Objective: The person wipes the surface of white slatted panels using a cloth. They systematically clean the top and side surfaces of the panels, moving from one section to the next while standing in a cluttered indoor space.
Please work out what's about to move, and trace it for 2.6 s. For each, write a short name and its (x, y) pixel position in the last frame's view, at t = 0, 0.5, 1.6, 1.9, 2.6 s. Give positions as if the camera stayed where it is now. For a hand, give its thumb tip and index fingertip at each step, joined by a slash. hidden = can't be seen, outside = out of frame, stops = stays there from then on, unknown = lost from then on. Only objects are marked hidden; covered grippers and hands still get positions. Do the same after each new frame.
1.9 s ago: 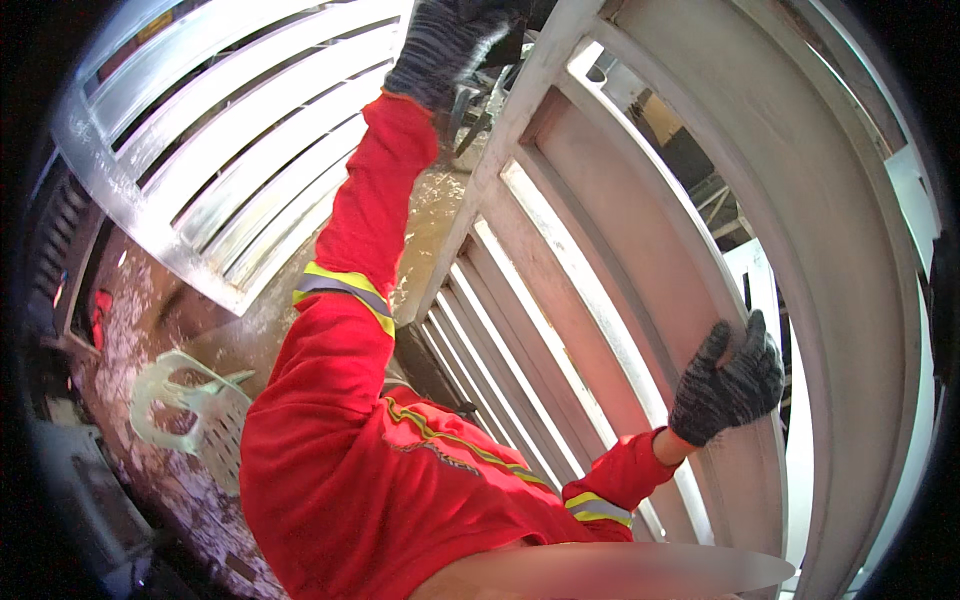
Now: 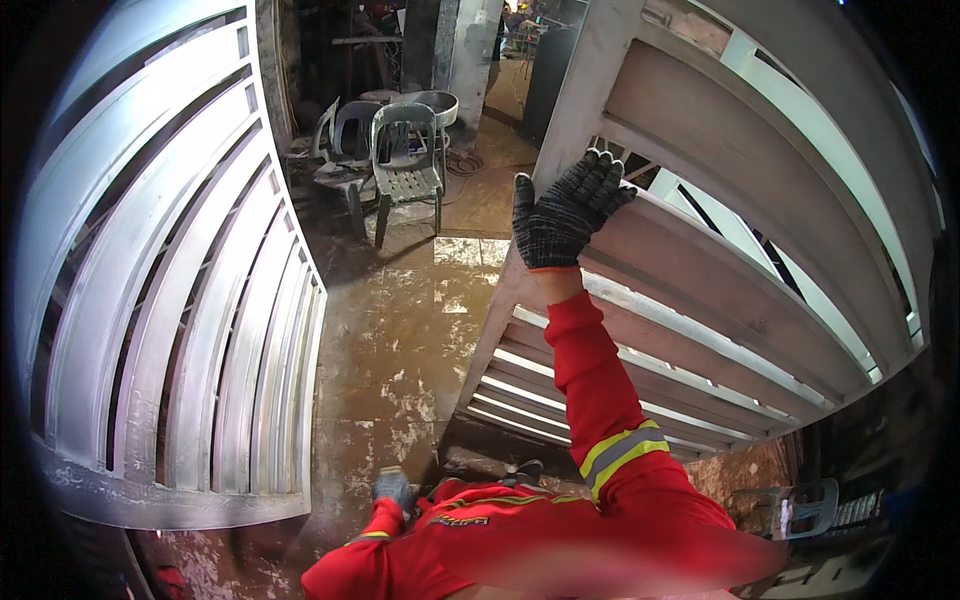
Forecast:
white slatted metal panel: (682, 292) (704, 321) (698, 357) (699, 328) (618, 294)
small wiping cloth: (390, 471) (392, 449) hidden hidden (295, 449)
left hand: (405, 488)/(400, 485) (402, 457)/(390, 458) (425, 569)/(414, 567) (399, 533)/(392, 535) (306, 454)/(296, 455)
right hand: (531, 181)/(586, 149) (519, 216)/(561, 177) (699, 247)/(715, 228) (623, 197)/(634, 178) (558, 234)/(573, 213)

